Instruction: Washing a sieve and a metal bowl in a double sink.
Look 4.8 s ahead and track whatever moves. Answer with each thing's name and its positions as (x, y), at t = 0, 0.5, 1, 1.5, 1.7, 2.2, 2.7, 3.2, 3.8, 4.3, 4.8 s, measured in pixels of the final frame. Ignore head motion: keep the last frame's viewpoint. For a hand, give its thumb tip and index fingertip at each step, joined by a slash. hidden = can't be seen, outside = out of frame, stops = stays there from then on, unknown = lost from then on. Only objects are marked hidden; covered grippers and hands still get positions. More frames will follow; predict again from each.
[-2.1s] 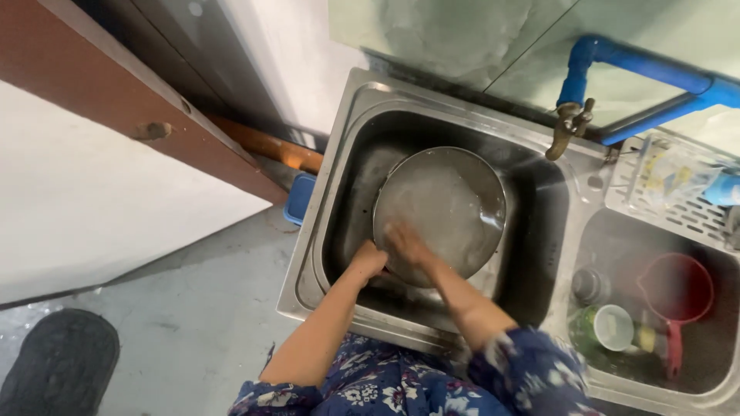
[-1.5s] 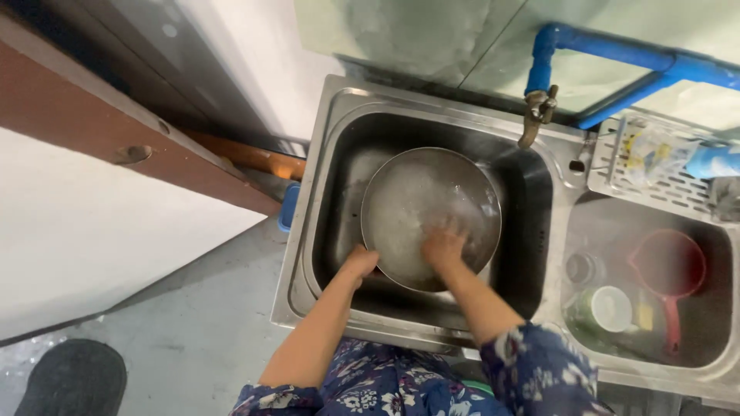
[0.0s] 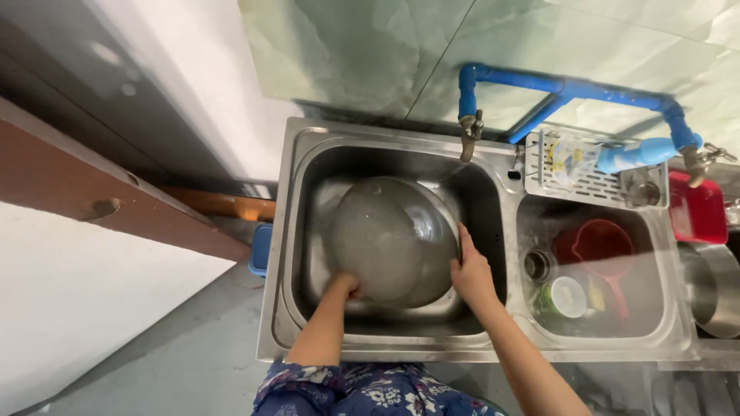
large steel bowl: (393, 242) (388, 212) (379, 251) (377, 237) (368, 236) (363, 236) (369, 240) (385, 249) (404, 248) (414, 265) (423, 261)
yellow-green sponge: (597, 298) (597, 298) (597, 298) (597, 313) (598, 305) (557, 293) (551, 304) (493, 264) (414, 228) (414, 298) (363, 241)
left hand: (359, 269)/(357, 276) (349, 227)/(350, 228) (317, 220)/(318, 214) (325, 231)/(325, 226) (326, 241)/(323, 242) (305, 236)/(309, 240) (305, 242)/(314, 244) (324, 267)/(321, 268) (342, 289)/(344, 298) (349, 284)/(349, 299) (356, 286)/(356, 298)
right hand: (456, 260)/(462, 222) (476, 245)/(477, 207) (454, 263)/(461, 227) (566, 309)/(574, 310) (589, 308)/(593, 310) (553, 302)/(550, 300) (545, 292)/(545, 298) (505, 256)/(489, 258) (375, 250)/(378, 246) (394, 254)/(398, 252) (366, 251)/(369, 248)

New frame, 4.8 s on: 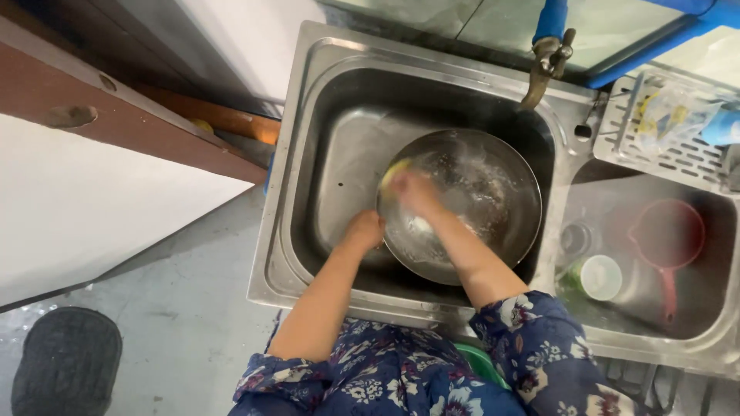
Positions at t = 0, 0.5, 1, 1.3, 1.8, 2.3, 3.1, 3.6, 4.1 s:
large steel bowl: (459, 207) (447, 195) (446, 199) (432, 194) (415, 189) (428, 202) stops
yellow-green sponge: (395, 176) (381, 231) (390, 225) (384, 236) (374, 256) (374, 251) (437, 240) (373, 247) (368, 212)
left hand: (380, 223)/(378, 235) (376, 198)/(381, 220) (373, 210)/(366, 195) (376, 182)/(361, 171) (348, 205)/(340, 168) (360, 200)/(363, 158) (352, 210)/(352, 177) stops
right hand: (397, 187)/(400, 184) (388, 237)/(384, 218) (390, 272)/(395, 226) (442, 251)/(439, 240) (386, 265)/(378, 250) (385, 255)/(379, 249) (422, 264)/(421, 259) (395, 252)/(379, 243) (381, 211)/(380, 206)

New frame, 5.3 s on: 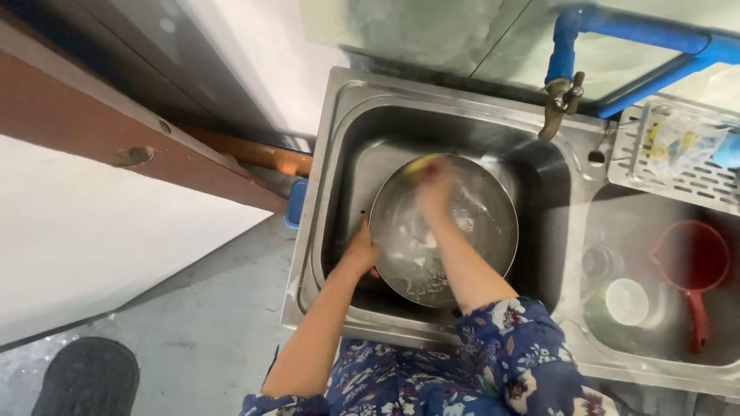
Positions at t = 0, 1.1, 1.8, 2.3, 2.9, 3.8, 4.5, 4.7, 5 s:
large steel bowl: (444, 230) (435, 227) (444, 231) (449, 221) (419, 202) (410, 195) (445, 198) (451, 208) (451, 220)
yellow-green sponge: (423, 166) (388, 271) (551, 202) (425, 174) (470, 169) (418, 181) (423, 238) (439, 146) (428, 236)
left hand: (373, 247)/(371, 213) (371, 229)/(362, 214) (376, 176)/(385, 184) (393, 181)/(387, 203) (358, 171)/(361, 202) (341, 184)/(362, 189) (395, 183)/(406, 174) (406, 186)/(416, 181) (414, 182)/(429, 179)
right hand: (422, 175)/(430, 167) (379, 292)/(387, 271) (533, 186)/(522, 191) (438, 192)/(440, 166) (462, 187)/(467, 169) (434, 182)/(435, 177) (432, 257)/(424, 243) (444, 167)/(442, 156) (432, 250)/(424, 237)

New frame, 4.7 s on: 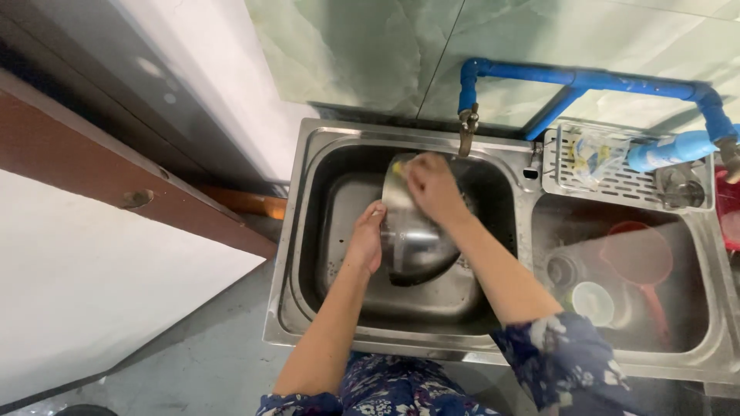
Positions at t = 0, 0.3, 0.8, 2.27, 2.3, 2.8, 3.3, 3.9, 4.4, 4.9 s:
large steel bowl: (421, 222) (422, 232) (420, 239) (400, 225) (399, 223) (395, 234) (401, 218) (406, 222) (407, 225) (414, 228)
yellow-green sponge: (399, 169) (398, 242) (420, 202) hidden hidden (448, 188) (439, 169) (441, 166) (450, 172) (387, 185)
left hand: (380, 208)/(388, 203) (386, 203)/(399, 200) (398, 192)/(419, 201) (372, 194)/(371, 193) (369, 193)/(368, 193) (342, 189)/(334, 219) (353, 182)/(350, 208) (357, 179)/(354, 210) (346, 172)/(365, 201) (356, 171)/(370, 196)
right hand: (406, 185)/(403, 177) (403, 253)/(394, 242) (422, 223)/(418, 212) (374, 179)/(390, 203) (370, 182)/(385, 201) (456, 185)/(446, 194) (432, 181)/(439, 168) (438, 170)/(437, 168) (447, 177)/(443, 169) (400, 199)/(395, 182)

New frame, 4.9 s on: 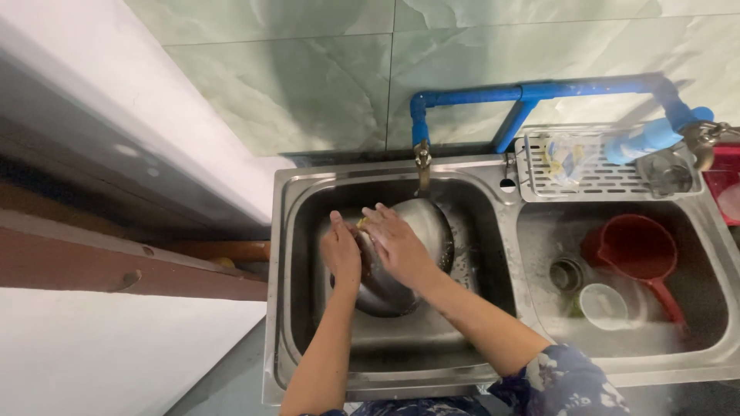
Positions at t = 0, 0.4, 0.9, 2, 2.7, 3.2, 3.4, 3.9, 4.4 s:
large steel bowl: (401, 257) (383, 247) (366, 252) (368, 257) (379, 248) (390, 259) (391, 266) (395, 287) (400, 263)
yellow-green sponge: (364, 222) (430, 209) hidden (417, 250) (392, 294) (469, 233) (475, 248) (441, 241) (345, 229)
left hand: (334, 214)/(354, 233) (337, 215)/(335, 240) (306, 232)/(310, 260) (329, 281)/(337, 273) (345, 288)/(353, 278) (323, 270)/(336, 270) (310, 242)/(327, 242) (326, 237)/(329, 258) (341, 228)/(343, 244)
right hand: (380, 233)/(372, 217) (433, 216)/(425, 214) (425, 242)/(420, 227) (412, 281)/(407, 255) (396, 288)/(390, 283) (465, 217)/(449, 224) (478, 232)/(465, 231) (422, 233)/(425, 242) (361, 246)/(356, 233)

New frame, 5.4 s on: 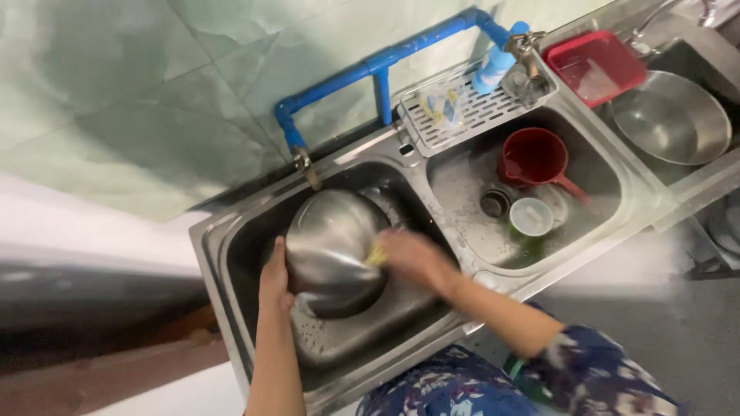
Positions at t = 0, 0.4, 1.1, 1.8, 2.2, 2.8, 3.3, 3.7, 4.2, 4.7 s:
large steel bowl: (336, 253) (343, 248) (369, 240) (364, 236) (354, 240) (334, 243) (339, 234) (345, 235) stops
yellow-green sponge: (378, 253) (528, 226) stops
left hand: (279, 239)/(296, 245) (297, 229)/(303, 233) (346, 200)/(346, 219) (338, 190)/(323, 200) (319, 197)/(313, 213) (271, 216)/(276, 232) (285, 203)/(287, 213) (304, 188)/(303, 196) (352, 197)/(343, 177) (278, 229)/(286, 239)
right hand: (399, 266)/(389, 254) (467, 202)/(468, 184) (317, 169)/(306, 170) (316, 176)/(295, 166) (361, 179)/(356, 171) (305, 245)/(289, 221) (319, 221)/(308, 210) (330, 203)/(329, 189) (353, 180)/(350, 165) (304, 253)/(291, 230)

